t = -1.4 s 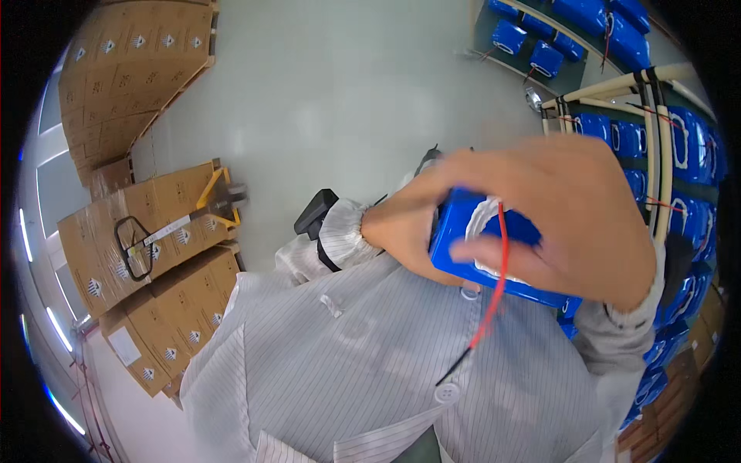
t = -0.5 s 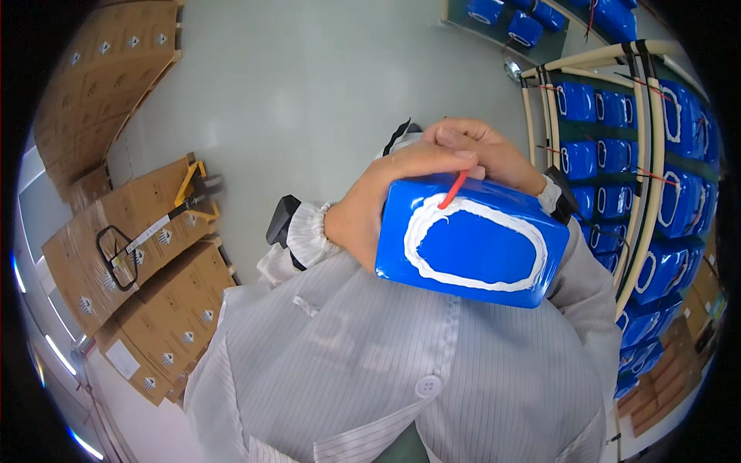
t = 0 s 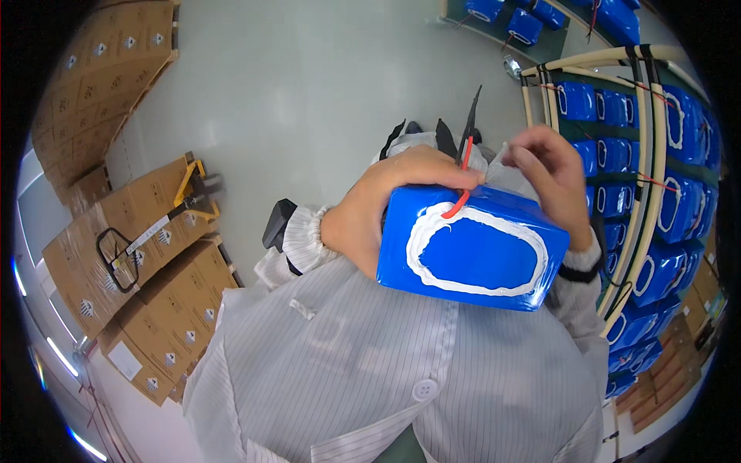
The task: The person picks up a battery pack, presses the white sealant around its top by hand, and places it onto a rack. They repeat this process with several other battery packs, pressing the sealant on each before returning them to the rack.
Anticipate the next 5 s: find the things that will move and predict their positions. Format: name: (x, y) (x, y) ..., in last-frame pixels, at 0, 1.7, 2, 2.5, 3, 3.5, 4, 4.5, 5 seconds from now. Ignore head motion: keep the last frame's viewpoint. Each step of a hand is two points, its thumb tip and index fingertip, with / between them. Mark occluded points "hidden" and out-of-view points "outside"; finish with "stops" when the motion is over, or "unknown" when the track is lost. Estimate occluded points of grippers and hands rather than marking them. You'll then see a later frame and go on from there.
blue battery pack with white sealant: (472, 247) (472, 258) (474, 254) (471, 245) (468, 235) (465, 231) (474, 232) (472, 230) (455, 217)
left hand: (424, 280)/(472, 181) (429, 295)/(481, 198) (428, 294)/(483, 193) (430, 282)/(475, 180) (427, 272)/(459, 160) (426, 274)/(458, 160) (432, 278)/(464, 158) (438, 285)/(473, 164) (439, 280)/(462, 153)
right hand: (517, 152)/(510, 149) (553, 265)/(556, 237) (553, 258)/(557, 232) (543, 232)/(544, 215) (515, 209)/(531, 198) (544, 239)/(559, 228) (539, 277)/(558, 265) (524, 332)/(547, 165) (465, 304)/(468, 226)

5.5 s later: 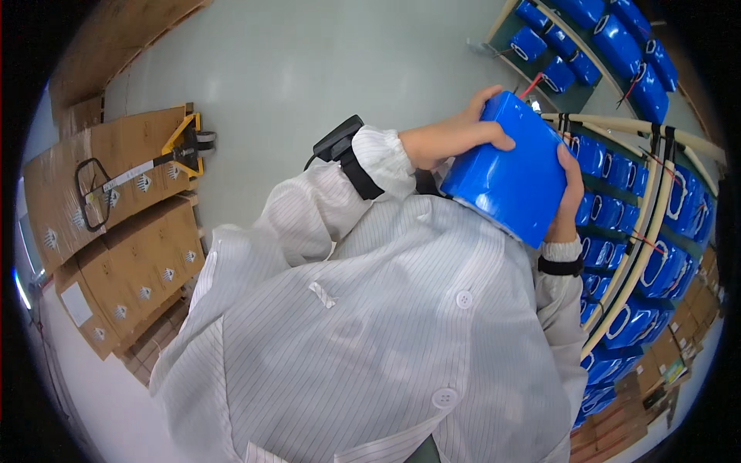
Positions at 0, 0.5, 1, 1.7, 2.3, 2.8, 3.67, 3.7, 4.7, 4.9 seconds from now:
blue battery pack with white sealant: (509, 170) (557, 207) (533, 262) (517, 268) (511, 271) (509, 273) (502, 275) (502, 275) (491, 269) (488, 271)
left hand: (522, 138)/(502, 98) (594, 130)/(568, 98) (479, 326)/(569, 183) (464, 305)/(503, 203) (454, 310)/(502, 217) (454, 310)/(500, 217) (446, 311)/(501, 224) (445, 310)/(499, 224) (450, 302)/(492, 209) (452, 299)/(495, 211)
right hand: (564, 147)/(543, 137) (566, 184)/(541, 172) (563, 217)/(531, 198) (574, 341)/(618, 299) (486, 339)/(550, 325) (483, 341)/(547, 325) (582, 286)/(592, 271) (579, 288)/(590, 274) (563, 278)/(567, 266) (556, 268)/(557, 259)

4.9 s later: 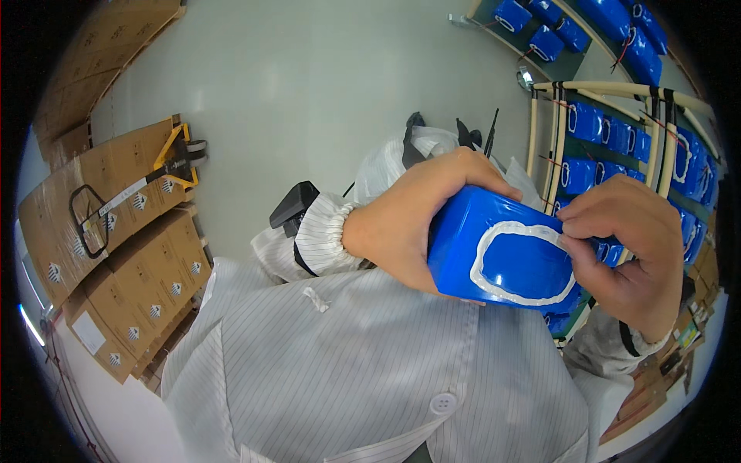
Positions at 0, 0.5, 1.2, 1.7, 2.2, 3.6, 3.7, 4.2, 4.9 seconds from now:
blue battery pack with white sealant: (506, 251) (498, 230) (460, 123) (469, 16) outside hidden hidden outside outside
left hand: (469, 284)/(508, 186) (462, 279)/(501, 167) (426, 195)/(427, 81) (452, 70)/outside outside unknown
right hand: (577, 242)/(579, 232) (557, 211)/(554, 198) (470, 188)/(514, 140) (501, 60)/(529, 28) outside outside outside outside outside

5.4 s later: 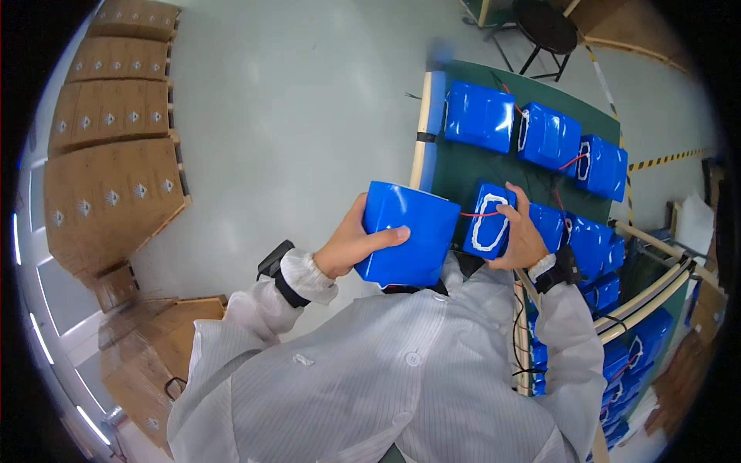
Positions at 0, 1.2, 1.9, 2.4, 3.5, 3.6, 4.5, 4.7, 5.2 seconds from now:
blue battery pack with white sealant: (408, 235) (428, 252) (436, 227) (442, 213) (443, 210) (446, 210) (456, 225) stops
blue battery pack with white sealant: (546, 228) (546, 228) (546, 228) (546, 228) (546, 228) (546, 228) (527, 230) (528, 229) (540, 240)
left hand: (406, 230)/(385, 199) (431, 237)/(453, 195) (455, 202)/(468, 194) (464, 181)/(465, 189) (465, 172)/(458, 176) (467, 171)/(462, 171) (421, 212)/(416, 186) (444, 224)/(456, 193) (525, 221)/(540, 209)
right hand: (491, 254)/(501, 202) (458, 269)/(436, 251) (462, 251)/(440, 227) (468, 235)/(447, 213) (463, 261)/(464, 260) (490, 271)/(502, 268) (529, 238)/(544, 244) (521, 233)/(547, 247) (517, 234)/(546, 249)

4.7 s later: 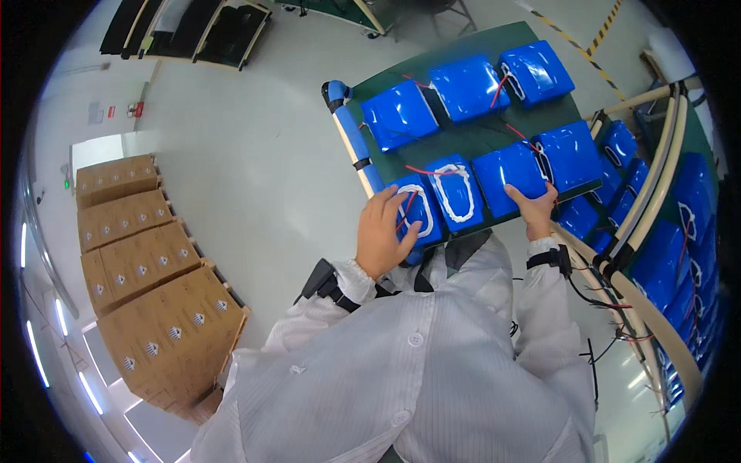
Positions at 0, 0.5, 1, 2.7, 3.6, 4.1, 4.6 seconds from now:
left hand: (415, 224)/(405, 193) (491, 175)/(498, 155) (486, 194)/(501, 150) (423, 177)/(427, 140) (455, 229)/(459, 206) (470, 214)/(451, 181) (543, 273)/(532, 253)
right hand: (507, 187)/(545, 183) (504, 189)/(543, 185) (495, 195)/(537, 193) (491, 279)/(506, 273) (577, 399)/(581, 401) (581, 457)/(585, 459) unknown

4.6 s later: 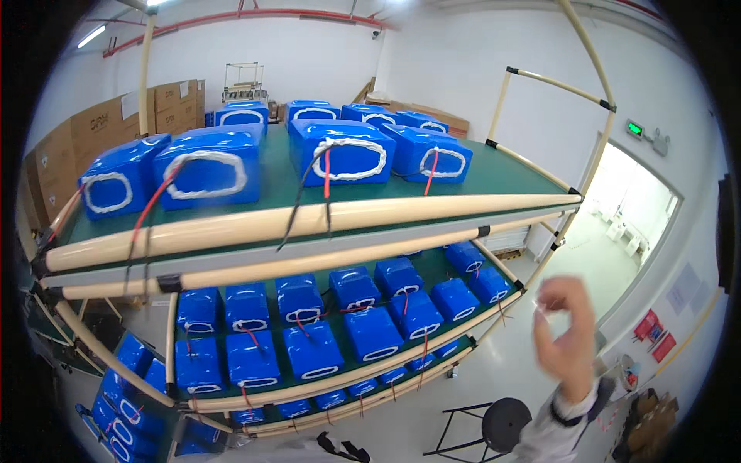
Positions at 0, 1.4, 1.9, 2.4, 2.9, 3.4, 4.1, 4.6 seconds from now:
blue battery pack with white sealant: (423, 123) (408, 123) (475, 147) (503, 164) (511, 174) (513, 172) (524, 154) (547, 158)
left hand: (208, 449)/(194, 445) outside outside (334, 451)/(336, 455) outside (341, 462)/outside outside outside
right hand: (542, 312)/(545, 291) (417, 131)/(437, 116) (484, 149)/(490, 137) (524, 164)/(529, 146) (530, 181)/(537, 159) (530, 195)/(541, 147) (542, 152)/(546, 137) (537, 173)/(545, 155)

